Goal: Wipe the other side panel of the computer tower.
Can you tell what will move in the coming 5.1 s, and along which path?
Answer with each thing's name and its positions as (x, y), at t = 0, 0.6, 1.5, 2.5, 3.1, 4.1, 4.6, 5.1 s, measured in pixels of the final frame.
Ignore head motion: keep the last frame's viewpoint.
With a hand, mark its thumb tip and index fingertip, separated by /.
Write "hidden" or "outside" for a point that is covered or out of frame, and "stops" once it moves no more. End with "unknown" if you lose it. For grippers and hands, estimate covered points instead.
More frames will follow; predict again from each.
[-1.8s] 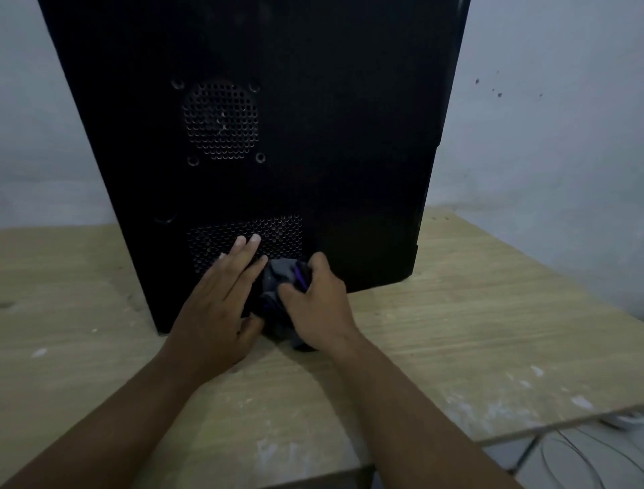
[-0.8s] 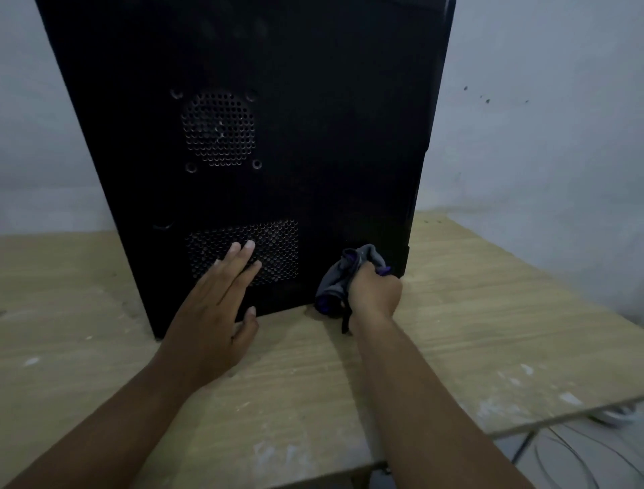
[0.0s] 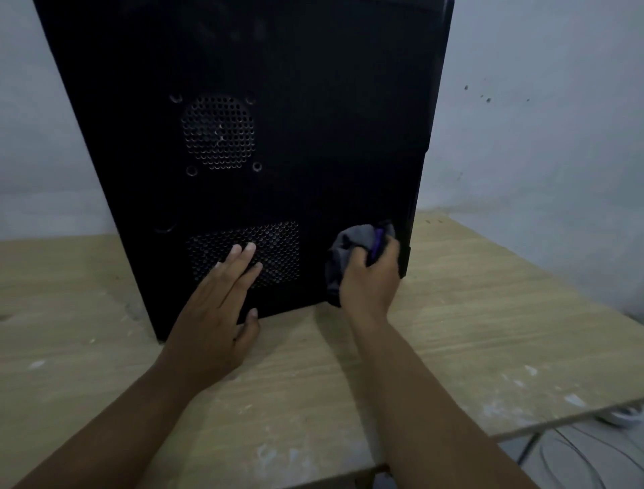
grey cleaning cloth: (354, 254) (295, 256) (369, 245) (400, 230) (406, 200) (379, 271) (373, 281) (308, 299)
right hand: (363, 245)/(374, 227) (295, 279)/(293, 256) (373, 259)/(372, 242) (401, 224)/(403, 224) (407, 200)/(402, 189) (384, 254)/(383, 252) (382, 264)/(379, 272) (309, 282)/(313, 295)

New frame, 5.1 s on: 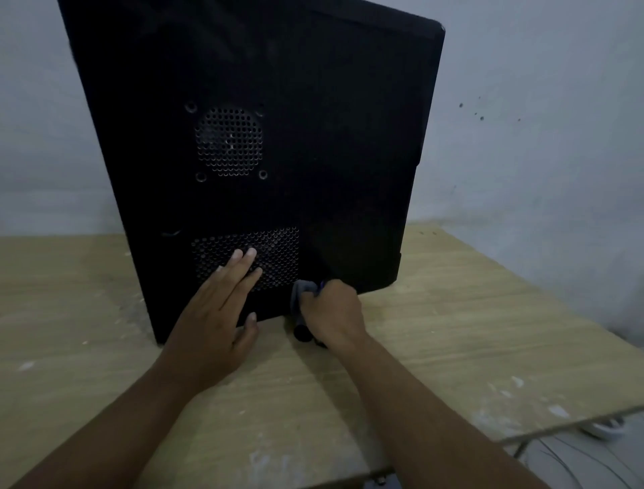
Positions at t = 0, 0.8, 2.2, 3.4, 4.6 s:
grey cleaning cloth: (304, 305) (323, 301) (214, 308) (219, 306) (283, 231)
black computer tower: (266, 163) (272, 159) (284, 162) (288, 163) (264, 158)
left hand: (253, 308)/(257, 267) (221, 296)/(241, 258) (112, 271)/(145, 260) (96, 263)/(149, 269) (111, 255)/(109, 250)
right hand: (305, 289)/(309, 302) (326, 276)/(340, 280) (188, 324)/(188, 320) (179, 321)/(182, 308) (284, 226)/(290, 204)

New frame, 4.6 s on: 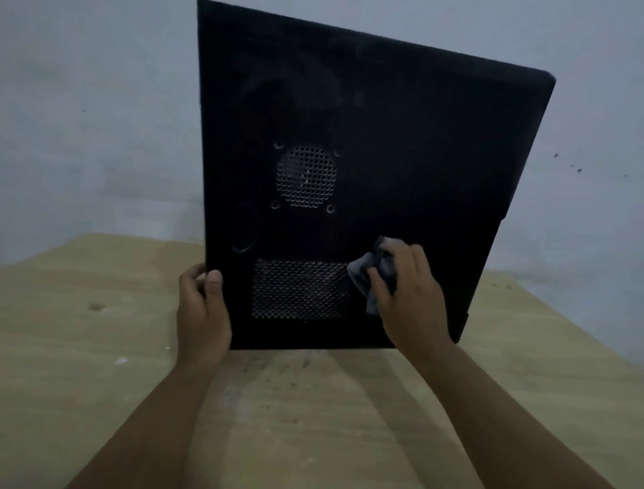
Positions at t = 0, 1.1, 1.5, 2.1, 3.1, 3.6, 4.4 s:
grey cleaning cloth: (370, 272) (448, 176) (530, 91) (400, 176) (361, 71) (254, 155) (363, 126)
black computer tower: (357, 197) (300, 218) (293, 226) (300, 226) (339, 236) (354, 228) (341, 229)
left hand: (210, 272)/(206, 265) (399, 195)/(399, 135) (418, 130)/(411, 60) (360, 123)/(376, 57) (264, 207)/(265, 151) (226, 220)/(228, 172) (248, 217)/(242, 161)
right hand: (372, 268)/(382, 246) (451, 201)/(453, 162) (559, 55)/(557, 40) (392, 199)/(382, 168) (345, 104)/(358, 33) (236, 178)/(215, 153) (334, 146)/(346, 87)

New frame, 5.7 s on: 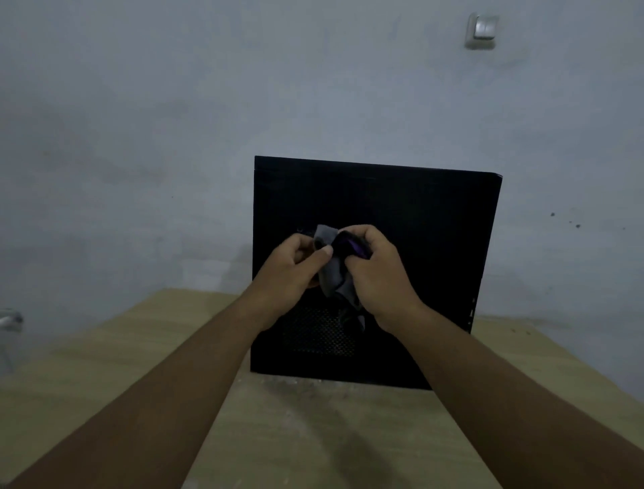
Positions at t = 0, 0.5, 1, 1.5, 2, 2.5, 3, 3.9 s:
grey cleaning cloth: (337, 264) (337, 275) (353, 276) (271, 312) (164, 329) (151, 325) (157, 330) (160, 328)
left hand: (327, 246)/(328, 251) (323, 191)/(331, 235) (331, 281)/(326, 271) (239, 242)/(245, 257) (153, 279)/(147, 288) (144, 303)/(147, 308) (150, 325)/(143, 315) (143, 336)/(152, 316)
right hand: (347, 256)/(337, 236) (369, 222)/(350, 233) (387, 227)/(371, 222) (296, 276)/(287, 272) (189, 296)/(192, 298) (172, 312)/(176, 311) (149, 325)/(170, 318) (151, 337)/(182, 313)

